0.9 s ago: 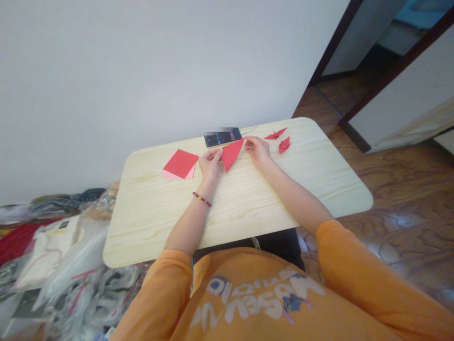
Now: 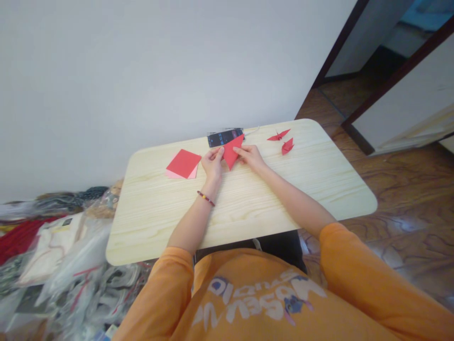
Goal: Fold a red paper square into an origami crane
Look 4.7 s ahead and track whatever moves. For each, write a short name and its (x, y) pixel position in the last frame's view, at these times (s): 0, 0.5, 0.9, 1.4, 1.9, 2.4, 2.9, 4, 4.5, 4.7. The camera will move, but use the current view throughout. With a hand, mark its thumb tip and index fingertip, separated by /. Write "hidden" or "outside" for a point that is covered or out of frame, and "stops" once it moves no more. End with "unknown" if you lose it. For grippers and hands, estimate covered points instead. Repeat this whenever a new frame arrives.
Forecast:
red origami paper: (231, 151) (229, 149) (228, 147) (223, 145) (218, 143) (227, 144) (239, 136) (228, 142) (228, 140) (232, 144)
left hand: (224, 147)/(221, 149) (221, 145)/(218, 148) (219, 145)/(216, 148) (212, 144)/(211, 148) (208, 144)/(210, 147) (217, 143)/(214, 145) (231, 150)/(224, 146) (222, 151)/(215, 148) (223, 150)/(219, 147) (230, 154)/(224, 148)
right hand: (232, 145)/(235, 155) (226, 152)/(231, 163) (225, 153)/(232, 166) (222, 156)/(231, 168) (223, 154)/(232, 168) (228, 151)/(234, 157) (235, 147)/(238, 152) (246, 142)/(248, 144) (243, 138)/(240, 144) (233, 148)/(235, 148)

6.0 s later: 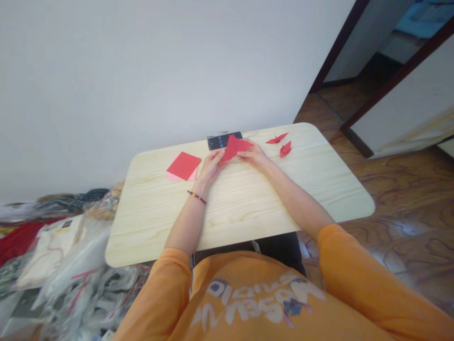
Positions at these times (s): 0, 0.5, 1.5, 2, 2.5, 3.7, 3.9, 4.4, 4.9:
red origami paper: (234, 148) (232, 149) (222, 154) (224, 153) (226, 151) (228, 151) (229, 151) (231, 148) (231, 152)
left hand: (226, 150)/(226, 150) (228, 153)/(226, 147) (223, 158)/(225, 148) (220, 154)/(217, 145) (221, 150)/(212, 139) (228, 158)/(229, 152) (230, 160)/(229, 150) (229, 160)/(231, 156) (229, 160)/(231, 157)
right hand: (236, 154)/(239, 142) (237, 150)/(241, 135) (234, 159)/(226, 147) (240, 158)/(232, 158) (236, 158)/(230, 156) (234, 155)/(234, 155) stops

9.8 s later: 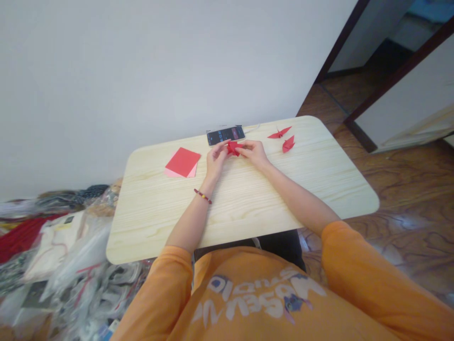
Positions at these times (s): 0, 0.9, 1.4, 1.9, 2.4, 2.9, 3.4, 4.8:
left hand: (230, 148)/(231, 141) (230, 149)/(225, 146) (232, 149)/(230, 147) (233, 149)/(231, 146) (232, 149)/(229, 147) (233, 149)/(231, 149) (232, 148)/(231, 150) (233, 149)/(227, 142)

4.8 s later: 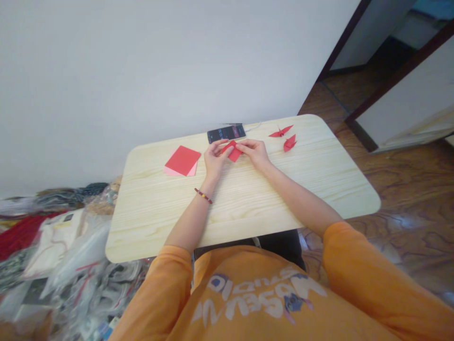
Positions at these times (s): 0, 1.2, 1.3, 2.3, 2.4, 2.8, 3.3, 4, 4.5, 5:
left hand: (234, 147)/(228, 141) (232, 147)/(230, 143) (232, 146)/(230, 145) (229, 146)/(228, 146) (229, 146)/(227, 146) (228, 146)/(226, 146) (230, 146)/(222, 139) (233, 150)/(226, 144) (225, 144)/(218, 139) (220, 141)/(215, 137)
right hand: (235, 145)/(235, 145) (233, 149)/(233, 145) (233, 149)/(233, 145) (231, 151)/(233, 152) (231, 151)/(233, 153) (231, 152)/(234, 156) (232, 150)/(233, 153) (230, 155)/(234, 159) stops

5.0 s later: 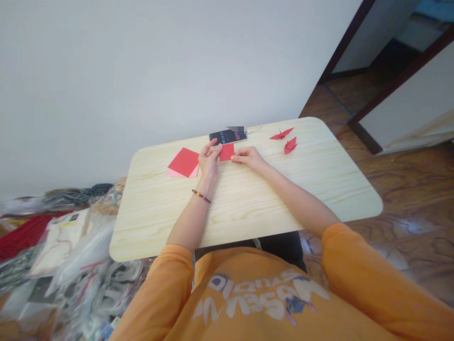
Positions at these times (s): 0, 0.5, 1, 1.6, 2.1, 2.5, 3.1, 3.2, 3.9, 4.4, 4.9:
red origami paper: (226, 152) (228, 149) (230, 149) (232, 150) (233, 150) (237, 154) (238, 153) (238, 153) (240, 155) (237, 153) (235, 155)
left hand: (222, 143)/(217, 139) (226, 146)/(220, 141) (228, 147)/(223, 140) (229, 149)/(227, 145) (227, 148)/(226, 145) (232, 151)/(229, 145) (233, 151)/(231, 147) (233, 151)/(232, 148) (235, 152)/(232, 150) (231, 150)/(226, 144) (235, 152)/(232, 149)
right hand: (229, 158)/(233, 162) (230, 155)/(232, 157) (231, 153)/(234, 156) (234, 151)/(238, 154) (235, 150)/(237, 151) (238, 148)/(239, 148) (238, 149)/(241, 147) (238, 149)/(241, 148) (240, 146)/(241, 147) (235, 147)/(236, 151) (234, 150)/(236, 155)

